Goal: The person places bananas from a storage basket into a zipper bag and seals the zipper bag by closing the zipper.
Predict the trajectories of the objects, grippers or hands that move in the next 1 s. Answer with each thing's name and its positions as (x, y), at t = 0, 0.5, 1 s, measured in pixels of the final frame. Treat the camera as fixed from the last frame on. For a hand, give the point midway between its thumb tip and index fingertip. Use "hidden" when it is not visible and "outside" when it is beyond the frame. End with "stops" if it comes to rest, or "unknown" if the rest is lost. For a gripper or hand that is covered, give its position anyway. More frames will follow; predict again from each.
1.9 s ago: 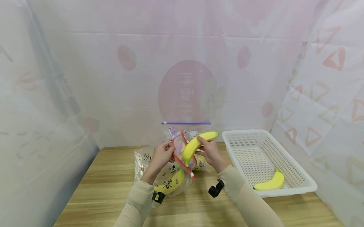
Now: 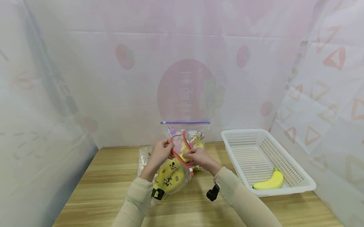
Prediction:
right hand: (179, 156) (175, 162) (185, 153)

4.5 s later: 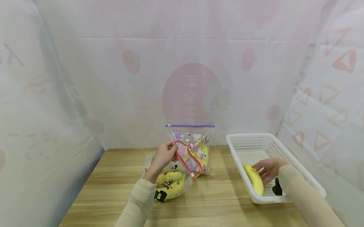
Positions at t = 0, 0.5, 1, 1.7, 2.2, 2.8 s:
yellow banana: (256, 179) (256, 180) (256, 177) (254, 164) (249, 152) (235, 148)
right hand: (248, 170) (247, 174) (245, 170) (245, 155) (242, 144) (230, 138)

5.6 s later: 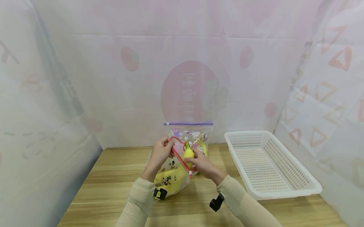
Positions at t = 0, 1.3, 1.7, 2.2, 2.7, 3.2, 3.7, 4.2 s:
clear Mickey bag with red zipper: (172, 172) (170, 171) (171, 170) (171, 171) (172, 171) (172, 173) (175, 173) (180, 171)
left hand: (170, 144) (169, 143) (171, 143) (171, 143) (174, 144) (166, 138) (165, 135) (160, 135)
right hand: (180, 156) (177, 166) (180, 170) (183, 179) (180, 182) (190, 173) (197, 162) (202, 151)

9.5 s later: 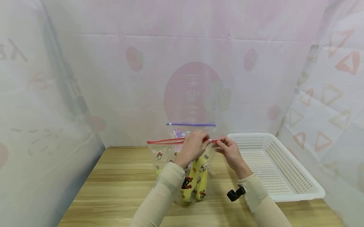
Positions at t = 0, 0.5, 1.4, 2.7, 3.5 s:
left hand: (205, 141) (197, 142) (182, 140) (163, 140) (152, 139)

